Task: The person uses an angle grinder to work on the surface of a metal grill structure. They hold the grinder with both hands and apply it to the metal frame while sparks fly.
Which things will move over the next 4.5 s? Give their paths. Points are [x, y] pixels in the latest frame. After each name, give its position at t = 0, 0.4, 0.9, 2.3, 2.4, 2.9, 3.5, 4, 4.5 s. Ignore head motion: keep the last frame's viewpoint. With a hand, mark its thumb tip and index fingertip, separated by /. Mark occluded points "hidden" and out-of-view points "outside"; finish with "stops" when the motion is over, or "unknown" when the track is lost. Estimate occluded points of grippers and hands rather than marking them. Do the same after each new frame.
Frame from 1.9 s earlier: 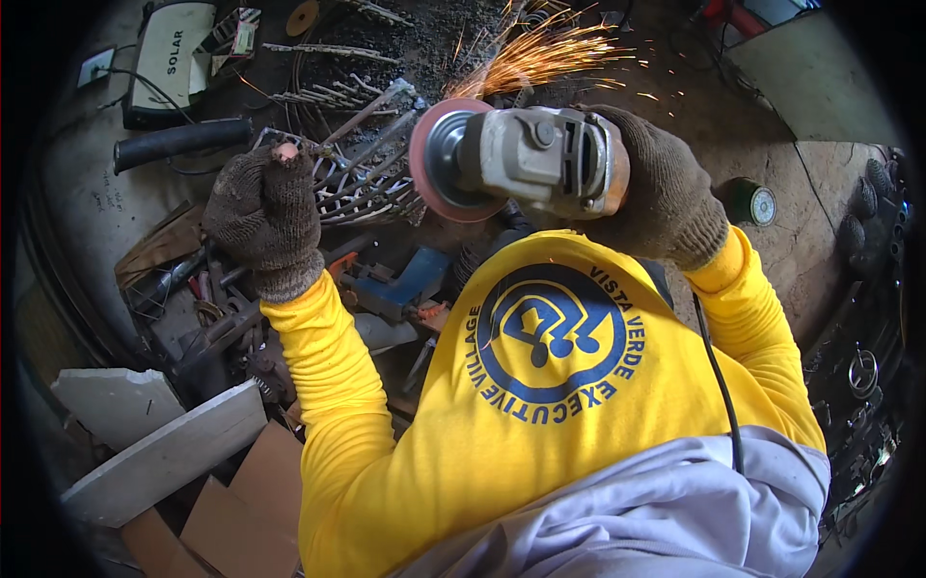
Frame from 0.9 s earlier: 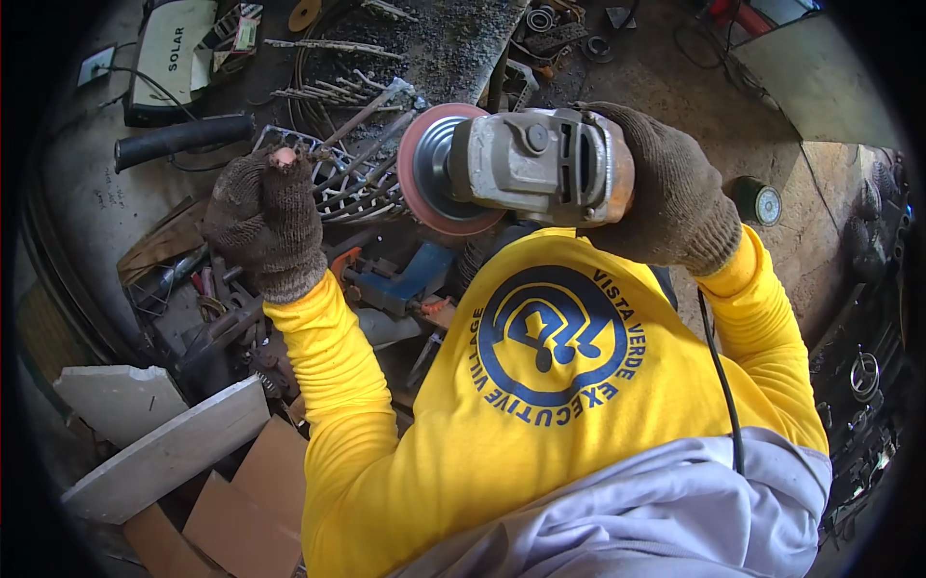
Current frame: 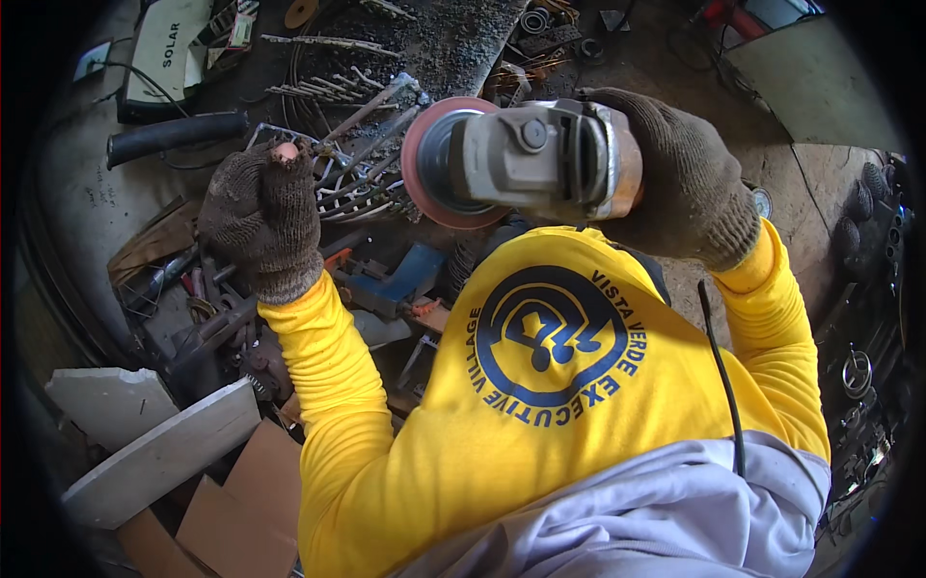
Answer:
gray angle grinder: [521, 160] [514, 152] [492, 127] [498, 144] [497, 135] [503, 135] [511, 138] [512, 141] [486, 138]
welded metal grill frame: [350, 162] [346, 157] [337, 151] [329, 161] [331, 151] [349, 151] [349, 149] [346, 150] [323, 165]
left hand: [286, 141]/[279, 148] [289, 133]/[278, 140] [256, 131]/[253, 138] [253, 142]/[254, 147] [262, 134]/[261, 141] [299, 118]/[289, 131] [297, 121]/[289, 132] [285, 126]/[281, 136] [240, 162]/[245, 163]
right hand: [600, 215]/[587, 104] [599, 201]/[581, 91] [539, 196]/[554, 93] [560, 200]/[558, 88] [567, 196]/[563, 81] [595, 188]/[582, 63] [599, 195]/[581, 70] [591, 199]/[576, 82] [541, 197]/[528, 101]

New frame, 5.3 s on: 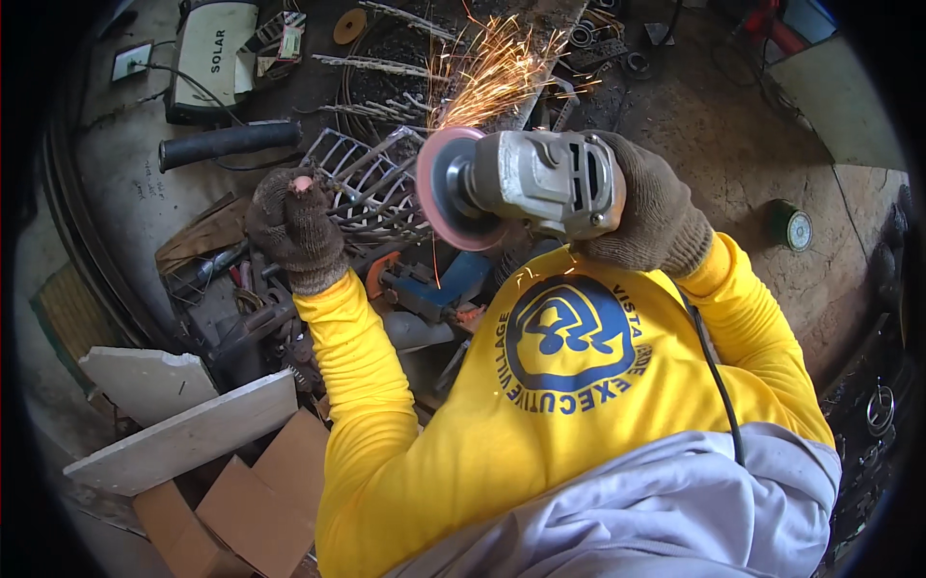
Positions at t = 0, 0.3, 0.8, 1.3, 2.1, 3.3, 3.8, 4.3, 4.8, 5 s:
gray angle grinder: [524, 182] [510, 174] [532, 177] [512, 165] [521, 191] [506, 214] [521, 185] [516, 177] [513, 189] [516, 172]
welded metal grill frame: [376, 185] [370, 186] [379, 175] [374, 172] [369, 175] [369, 167] [371, 176] [374, 164] stops
left hand: [299, 174]/[304, 170] [296, 178]/[298, 175] [291, 161]/[301, 167] [290, 164]/[296, 167] [263, 177]/[279, 177] [261, 173]/[280, 178] [262, 181]/[278, 174] [268, 162]/[287, 171] [267, 160]/[284, 156] [269, 163]/[282, 157]
right hand: [578, 242]/[575, 133] [571, 236]/[568, 126] [584, 243]/[585, 139] [560, 235]/[573, 128] [569, 252]/[575, 153] [551, 272]/[560, 172] [558, 242]/[572, 152] [560, 236]/[576, 147] [560, 243]/[571, 150] [562, 234]/[578, 143]

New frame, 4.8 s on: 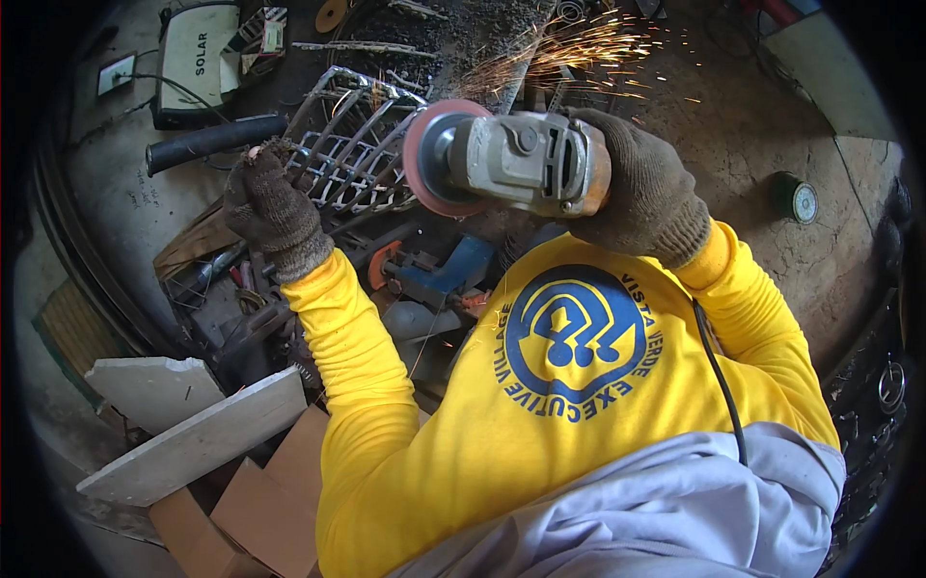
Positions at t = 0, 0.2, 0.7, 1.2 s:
gray angle grinder: [508, 160] [510, 143] [537, 168] [511, 150]
right hand: [562, 216]/[567, 116] [564, 206]/[574, 108] [583, 227]/[590, 133] [556, 214]/[566, 110]

